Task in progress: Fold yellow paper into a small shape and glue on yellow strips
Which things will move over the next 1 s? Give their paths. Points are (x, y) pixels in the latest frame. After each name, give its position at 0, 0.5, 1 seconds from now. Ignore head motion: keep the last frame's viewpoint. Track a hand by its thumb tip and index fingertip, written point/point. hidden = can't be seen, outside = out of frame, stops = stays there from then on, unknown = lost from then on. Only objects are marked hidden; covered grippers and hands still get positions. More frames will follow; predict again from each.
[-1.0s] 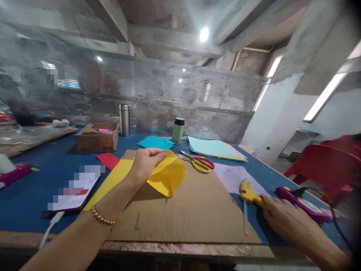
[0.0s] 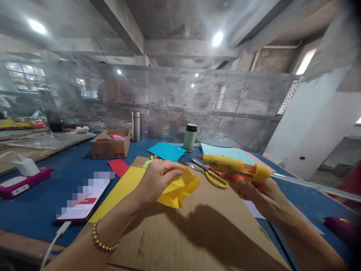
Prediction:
yellow hot glue gun: (258, 202) (232, 181) (228, 182)

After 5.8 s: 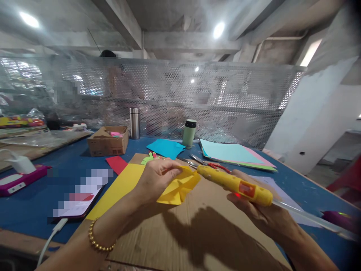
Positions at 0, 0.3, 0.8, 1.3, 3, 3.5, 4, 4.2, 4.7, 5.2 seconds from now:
folded yellow paper box: (179, 185) (180, 191) (180, 187) hidden (181, 199) stops
yellow hot glue gun: (237, 187) (245, 177) (240, 179) (233, 176) (195, 178) stops
left hand: (180, 170)/(186, 171) (182, 166)/(182, 167) (178, 160)/(175, 162) unknown
right hand: (224, 193)/(217, 175) (235, 186)/(222, 178) (232, 188)/(223, 185) (226, 184)/(227, 196) (196, 184)/(203, 193) (195, 185)/(201, 193) (194, 186)/(205, 195) (195, 186)/(204, 194) (195, 186)/(200, 191) (196, 185)/(204, 192)

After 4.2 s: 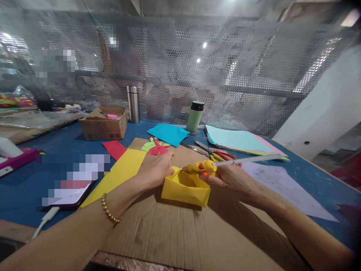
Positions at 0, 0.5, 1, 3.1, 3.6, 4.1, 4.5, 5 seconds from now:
folded yellow paper box: (186, 187) (186, 188) (186, 187) (189, 187) (189, 187) (194, 193) (195, 195) (190, 200)
yellow hot glue gun: (202, 168) (202, 167) (202, 166) (229, 161) (253, 172) (265, 177) (285, 189) (285, 189)
left hand: (171, 171)/(175, 157) (170, 170)/(174, 156) (170, 170)/(174, 156) (177, 172)/(179, 172) (175, 167)/(176, 173) (181, 174)/(174, 170) (180, 178)/(176, 174) (184, 180)/(182, 175)
right hand: (201, 175)/(211, 183) (202, 175)/(206, 180) (203, 174)/(211, 181) (220, 168)/(219, 176) unknown

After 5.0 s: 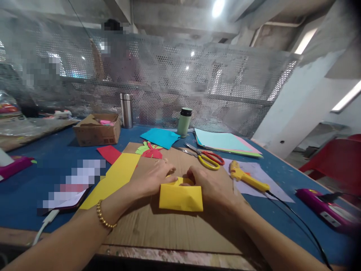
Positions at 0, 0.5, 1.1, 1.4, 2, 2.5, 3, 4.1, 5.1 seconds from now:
folded yellow paper box: (181, 195) (178, 197) (177, 192) (188, 175) (181, 169) (188, 161) (186, 161) (186, 163) (187, 166)
left hand: (175, 178)/(174, 174) (190, 178)/(184, 178) (184, 163)/(181, 158) (192, 175)/(183, 173) (180, 166)/(180, 171) (186, 169)/(185, 164) (186, 171)/(183, 173) (183, 169)/(184, 175) (183, 170)/(185, 176)
right hand: (190, 185)/(190, 181) (186, 174)/(187, 174) (193, 167)/(189, 164) (201, 163)/(199, 157) (192, 173)/(194, 178) (195, 167)/(199, 175) (192, 172)/(192, 176) (192, 169)/(194, 172) (199, 170)/(196, 174)

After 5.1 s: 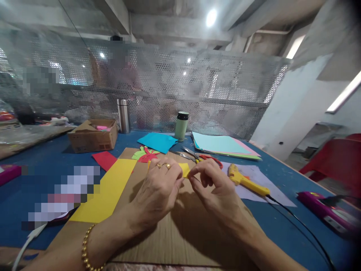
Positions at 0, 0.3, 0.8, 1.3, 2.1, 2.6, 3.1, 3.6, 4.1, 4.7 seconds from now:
folded yellow paper box: (183, 171) (183, 171) (183, 172) (184, 174) (180, 189) (188, 215) (183, 208) (184, 219) (184, 221) (181, 227)
left hand: (179, 176)/(181, 182) (179, 175)/(181, 181) (178, 174)/(178, 180) (179, 173)/(184, 177) (178, 167)/(181, 172) (182, 173)/(182, 184) (182, 170)/(179, 178) (185, 174)/(179, 181) (187, 179)/(180, 186) (187, 183)/(180, 193)
right hand: (195, 175)/(192, 179) (191, 179)/(186, 177) (192, 179)/(186, 181) (192, 177)/(190, 182) (191, 175)/(188, 166) (191, 175)/(193, 185) (194, 174)/(191, 174) (193, 181)/(189, 177) (195, 182)/(192, 185) (192, 190)/(193, 196)

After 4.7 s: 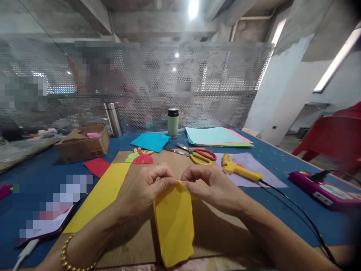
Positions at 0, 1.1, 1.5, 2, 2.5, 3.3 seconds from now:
folded yellow paper box: (174, 223) (175, 223) (180, 224) (179, 216) (174, 198) (171, 185)
yellow hot glue gun: (239, 169) (239, 169) (239, 169) (239, 169) (234, 167) (227, 136)
left hand: (177, 179)/(172, 190) (175, 176)/(173, 186) (180, 178)/(177, 187) (180, 178)/(176, 186) (172, 170)/(178, 170) (166, 162)/(173, 161)
right hand: (183, 185)/(184, 191) (183, 180)/(181, 189) (183, 179)/(187, 188) (181, 173)/(186, 183) (237, 162)/(238, 165) (222, 147)/(217, 149)

